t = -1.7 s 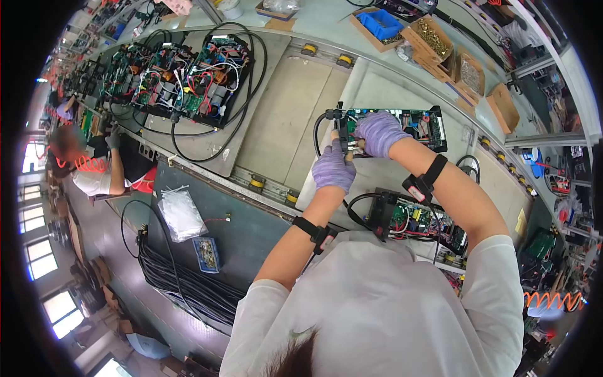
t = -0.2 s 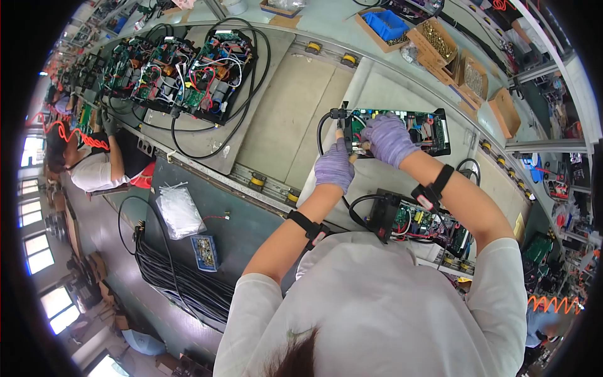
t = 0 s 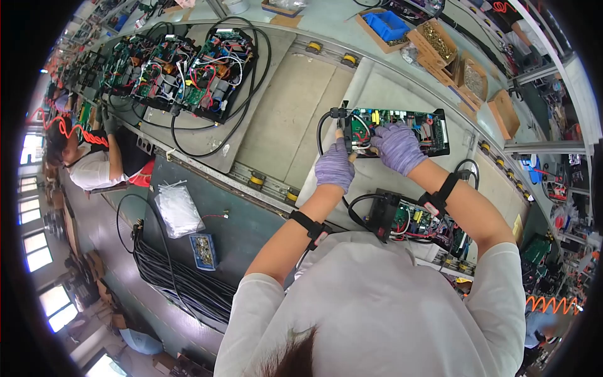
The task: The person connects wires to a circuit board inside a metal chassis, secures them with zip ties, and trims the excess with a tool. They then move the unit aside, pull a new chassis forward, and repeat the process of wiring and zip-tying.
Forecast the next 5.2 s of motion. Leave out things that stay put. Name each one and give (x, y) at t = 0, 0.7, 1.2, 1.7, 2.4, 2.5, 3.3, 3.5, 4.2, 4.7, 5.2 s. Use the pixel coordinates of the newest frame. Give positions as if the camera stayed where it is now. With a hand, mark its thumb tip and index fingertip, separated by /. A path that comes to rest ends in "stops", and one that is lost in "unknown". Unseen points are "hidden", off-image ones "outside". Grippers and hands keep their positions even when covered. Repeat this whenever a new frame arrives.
short thin wire: hidden hidden hidden hidden hidden hidden hidden hidden hidden (492, 209) (407, 210)
left hand: (353, 157)/(336, 131) (352, 154)/(336, 130) (356, 153)/(337, 131) (355, 181)/(356, 169) (349, 206)/(353, 200) (356, 212)/(360, 205) (364, 219)/(362, 205) (357, 221)/(349, 204) (368, 225)/(361, 203) (421, 246)/(415, 217) (395, 214)/(393, 191)
right hand: (377, 150)/(378, 144) (370, 152)/(368, 144) (372, 153)/(370, 145) (478, 205)/(484, 193) (457, 268)/(461, 262) (458, 263)/(465, 255) (475, 211)/(474, 208) (466, 198)/(468, 191) (466, 204)/(468, 198) (496, 218)/(496, 205) (427, 226)/(423, 212)

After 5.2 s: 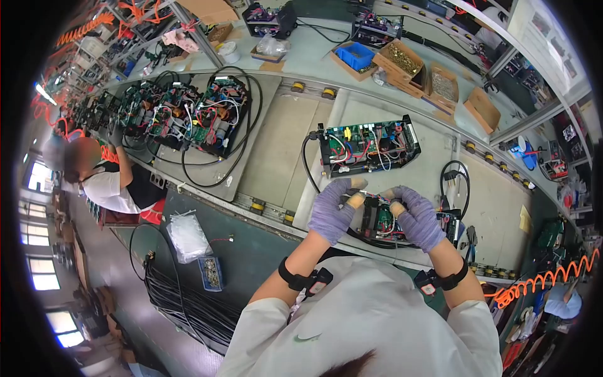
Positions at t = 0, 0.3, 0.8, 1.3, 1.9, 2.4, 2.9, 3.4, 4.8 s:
left hand: (364, 201)/(358, 180) (358, 192)/(355, 181) (332, 143)/(317, 123) (334, 141)/(323, 122) (333, 142)/(323, 123) (333, 144)/(323, 123) (380, 175)/(374, 162) (391, 162)/(391, 158) (380, 163)/(377, 155)
right hand: (395, 207)/(389, 195) (373, 202)/(371, 191) (377, 142)/(380, 137) (368, 140)/(374, 138) (365, 132)/(366, 118) (365, 131)/(367, 123) (389, 143)/(391, 138) (385, 144)/(386, 139) (380, 142)/(386, 137)

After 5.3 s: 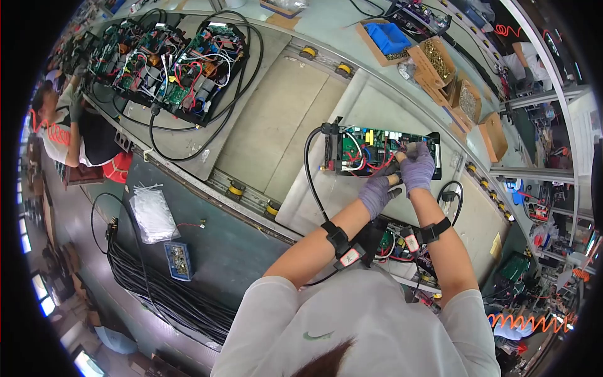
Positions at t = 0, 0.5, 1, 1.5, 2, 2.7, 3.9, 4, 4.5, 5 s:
black metal chassis with circuit board and power cord: (402, 247) (402, 247) (402, 247) (402, 247) (402, 247) (398, 241) (408, 223) (403, 233) (401, 231) (401, 238)
left hand: (398, 178)/(398, 163) (403, 184)/(396, 165) (403, 187)/(393, 168) (398, 195)/(397, 171) (375, 202)/(375, 187) (353, 256)/(354, 225) (372, 225)/(365, 213) (368, 227)/(358, 222) (372, 230)/(360, 213) (369, 243)/(358, 216)
right hand: (398, 155)/(409, 147) (395, 152)/(404, 150) (395, 150)/(403, 150) (395, 151)/(406, 150) (449, 180)/(452, 166) (424, 282)/(434, 272) (436, 251)/(448, 235) (434, 256)/(443, 241) (440, 236)/(441, 223) (419, 180)/(424, 156)

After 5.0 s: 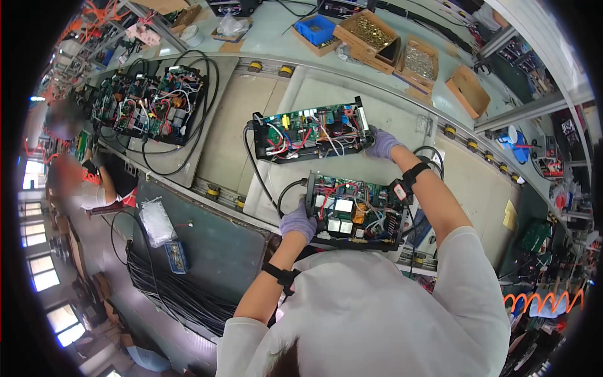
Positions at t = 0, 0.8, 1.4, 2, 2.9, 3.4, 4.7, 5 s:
black metal chassis with circuit board and power cord: (312, 132) (315, 130) (333, 139) stops
left hand: (312, 219)/(300, 194) (315, 219)/(304, 195) (318, 220)/(304, 198) (316, 216)/(305, 200) (319, 213)/(316, 189) (378, 231)/(385, 226) (375, 228)/(372, 220) (370, 233)/(370, 228)
right hand: (366, 150)/(370, 126) (364, 124)/(371, 125) (396, 193)/(399, 189) (386, 221)/(388, 220) (404, 224)/(408, 220) (403, 227)/(410, 217) (405, 227)/(409, 218) (400, 224)/(402, 217)

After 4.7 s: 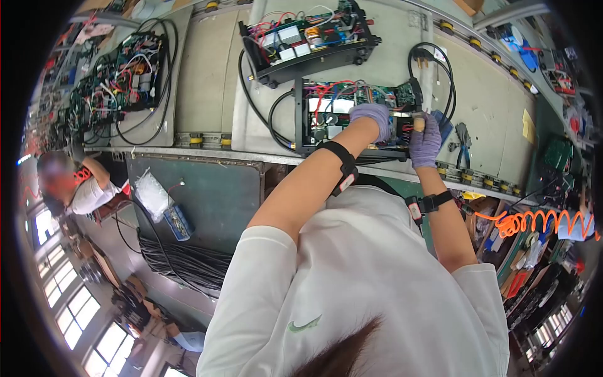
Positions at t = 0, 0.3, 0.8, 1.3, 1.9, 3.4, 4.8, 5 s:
left hand: (383, 130)/(377, 123) (377, 135)/(376, 130) (382, 123)/(376, 131) (373, 122)/(363, 117) (342, 132)/(343, 124) (342, 131)/(342, 124) (391, 114)/(395, 101) (384, 117)/(386, 104)
right hand: (419, 123)/(422, 113) (412, 120)/(412, 112) (394, 132)/(389, 122) (398, 129)/(395, 123) (396, 108)/(396, 106) (389, 109)/(389, 108) (409, 120)/(409, 113) (404, 125)/(404, 120)

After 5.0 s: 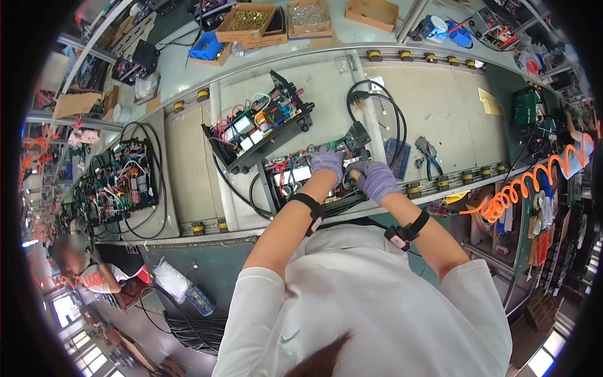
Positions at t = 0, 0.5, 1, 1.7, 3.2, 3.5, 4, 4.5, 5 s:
left hand: (337, 170)/(337, 157) (330, 151)/(328, 146) (332, 152)/(336, 147) (330, 155)/(329, 154) (316, 172)/(319, 154) (280, 186)/(284, 173) stops
right hand: (352, 171)/(353, 166) (345, 161)/(346, 161) (342, 162)/(346, 157) (340, 155)/(344, 148) (340, 158)/(342, 149) (342, 153)/(344, 147) stops

